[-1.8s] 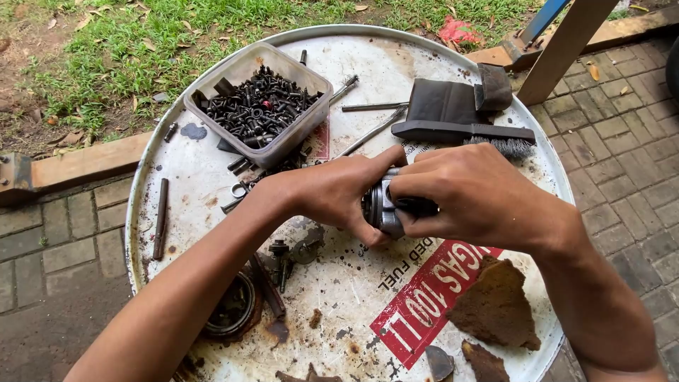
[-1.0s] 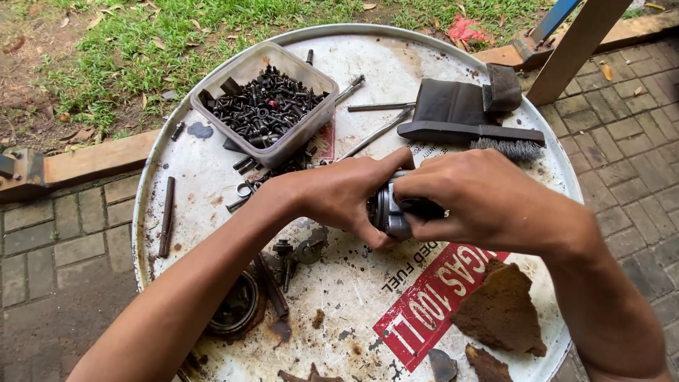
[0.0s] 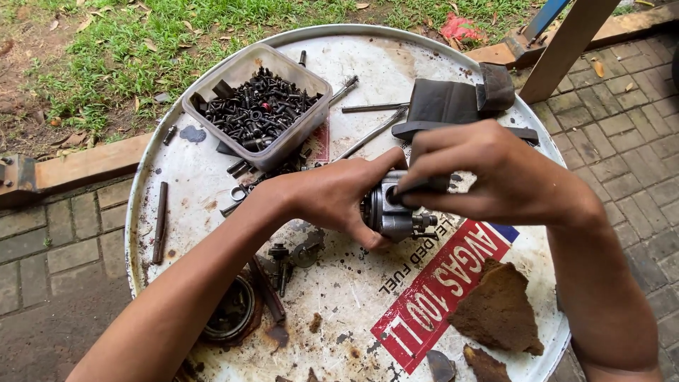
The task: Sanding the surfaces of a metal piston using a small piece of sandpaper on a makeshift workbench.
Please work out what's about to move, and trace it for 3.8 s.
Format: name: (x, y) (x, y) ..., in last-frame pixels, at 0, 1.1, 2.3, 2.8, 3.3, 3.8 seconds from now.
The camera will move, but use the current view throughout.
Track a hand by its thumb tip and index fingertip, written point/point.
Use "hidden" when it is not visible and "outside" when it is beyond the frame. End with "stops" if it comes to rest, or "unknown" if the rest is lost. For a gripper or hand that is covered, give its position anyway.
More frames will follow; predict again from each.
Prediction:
small dark grey piece of sandpaper: (424, 187) (420, 213) (415, 209) (390, 207) (414, 207) (417, 202)
left hand: (381, 253)/(408, 179) (378, 252)/(394, 183) (381, 254)/(393, 188) (377, 249)/(392, 186) (383, 253)/(393, 189) (382, 249)/(400, 186)
right hand: (412, 205)/(398, 188) (419, 222)/(413, 209) (410, 227)/(419, 207) (388, 225)/(406, 204) (417, 223)/(409, 209) (416, 225)/(396, 207)

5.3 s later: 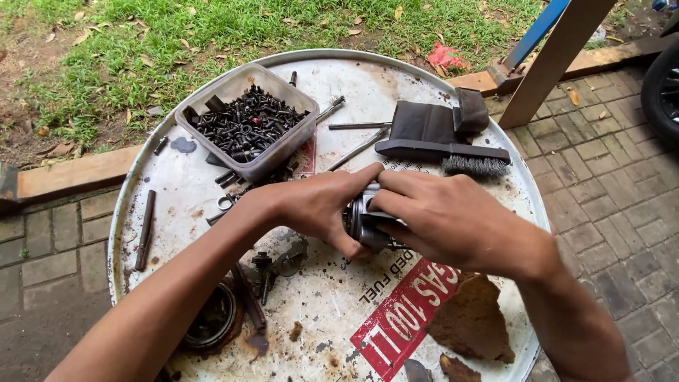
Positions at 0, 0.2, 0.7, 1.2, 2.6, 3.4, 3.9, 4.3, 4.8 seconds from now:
small dark grey piece of sandpaper: (380, 220) (386, 219) (387, 215) (371, 215) (376, 214) (384, 215) (382, 223) (396, 218) (385, 221)
left hand: (362, 262)/(388, 169) (364, 265)/(386, 195) (359, 260)/(388, 193) (359, 258)/(380, 201) (370, 266)/(383, 189) (371, 269)/(382, 199) (366, 273)/(385, 192) (364, 272)/(385, 187) (358, 264)/(369, 202)
right hand: (380, 231)/(388, 212) (389, 239)/(381, 216) (388, 236)/(381, 216) (372, 235)/(373, 214) (372, 231)/(369, 217) (390, 227)/(380, 223) (382, 229)/(374, 217) (397, 223)/(374, 208) (379, 238)/(381, 211)

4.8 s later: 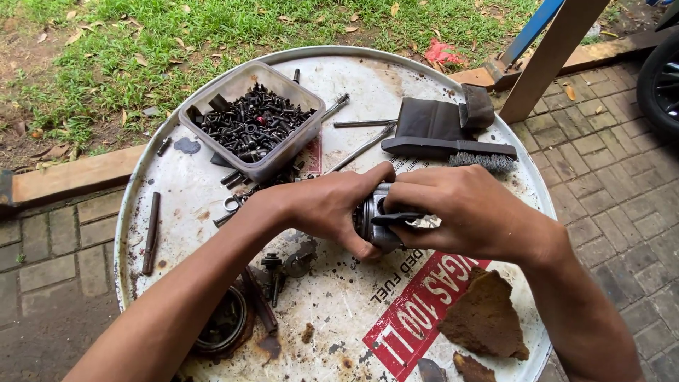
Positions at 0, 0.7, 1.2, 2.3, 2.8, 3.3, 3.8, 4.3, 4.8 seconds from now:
small dark grey piece of sandpaper: (398, 219) (405, 221) (446, 210) (446, 214) (441, 218) (420, 201) (418, 216) (406, 221) (410, 233)
right hand: (392, 237)/(393, 208) (402, 237)/(400, 217) (425, 241)/(414, 207) (438, 211)/(442, 203) (425, 225)/(437, 216) (427, 207)/(418, 203) (410, 222)/(418, 207) (402, 237)/(398, 212) (382, 243)/(395, 218)

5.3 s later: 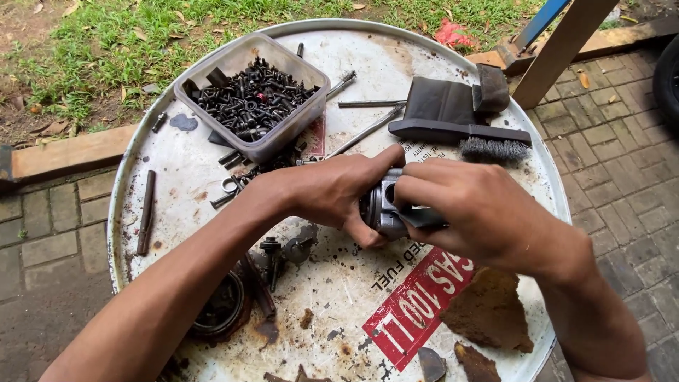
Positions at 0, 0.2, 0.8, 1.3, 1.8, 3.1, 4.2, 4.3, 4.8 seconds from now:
small dark grey piece of sandpaper: (421, 218) (414, 214) (412, 205) (404, 205) (416, 204) (402, 209) (406, 212) (417, 211) (394, 208)
left hand: (377, 249)/(383, 184) (374, 254)/(385, 183) (376, 248)/(386, 185) (374, 247)/(401, 173) (373, 247)/(391, 183) (374, 252)/(404, 153) (375, 252)/(404, 164) (374, 252)/(395, 173) (374, 252)/(405, 180)
right hand: (409, 223)/(407, 206) (400, 226)/(403, 208) (401, 222)/(392, 192) (388, 223)/(381, 203) (402, 221)/(384, 197) (400, 222)/(371, 193) (394, 224)/(382, 208) (401, 223)/(397, 210) (382, 221)/(375, 198)

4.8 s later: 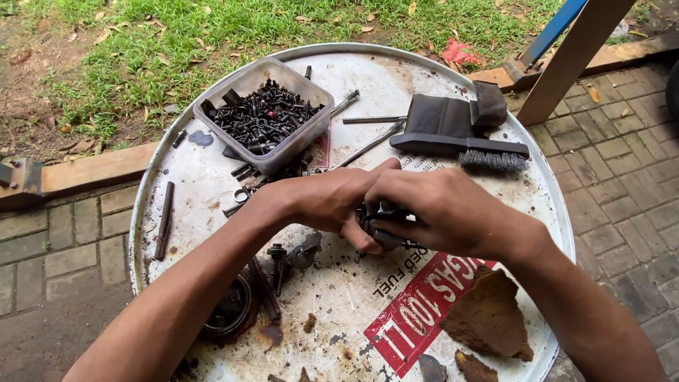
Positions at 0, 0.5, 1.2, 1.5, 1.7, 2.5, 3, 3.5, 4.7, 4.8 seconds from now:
small dark grey piece of sandpaper: (390, 214) (405, 209) (426, 210) (411, 215) (407, 214) (409, 213) (413, 218) (396, 213) (403, 214) (407, 214)
left hand: (373, 257)/(403, 190) (372, 256)/(399, 189) (376, 257)/(382, 194) stops
right hand: (380, 226)/(373, 205) (393, 230)/(383, 210) (418, 224)/(413, 208) (402, 232)/(401, 207) (403, 235)/(397, 211) (403, 229)/(407, 218) (401, 237)/(406, 217) (391, 230)/(394, 216) (392, 237)/(384, 221) (402, 232)/(403, 221)

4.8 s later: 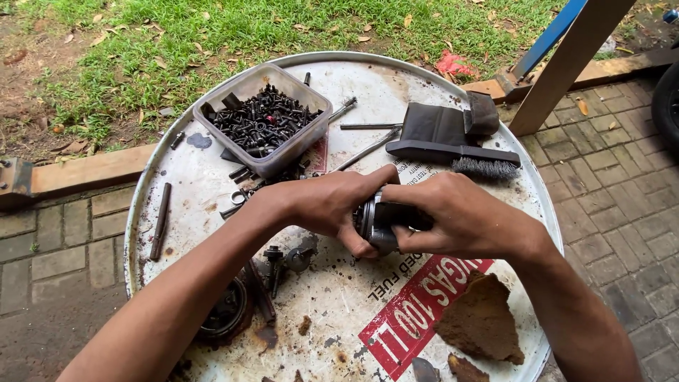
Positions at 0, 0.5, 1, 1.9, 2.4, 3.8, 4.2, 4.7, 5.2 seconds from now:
small dark grey piece of sandpaper: (403, 216) (390, 212) (405, 218) (394, 216) (408, 218) (401, 219) (405, 222) (403, 217) (420, 178)
right hand: (398, 234)/(400, 224) (387, 228)/(382, 220) (396, 239)/(396, 227) (387, 234)/(386, 226) (396, 240)/(392, 226) (399, 234)/(393, 224) (395, 244)/(405, 220) (392, 235)/(392, 226) (408, 203)/(409, 169)

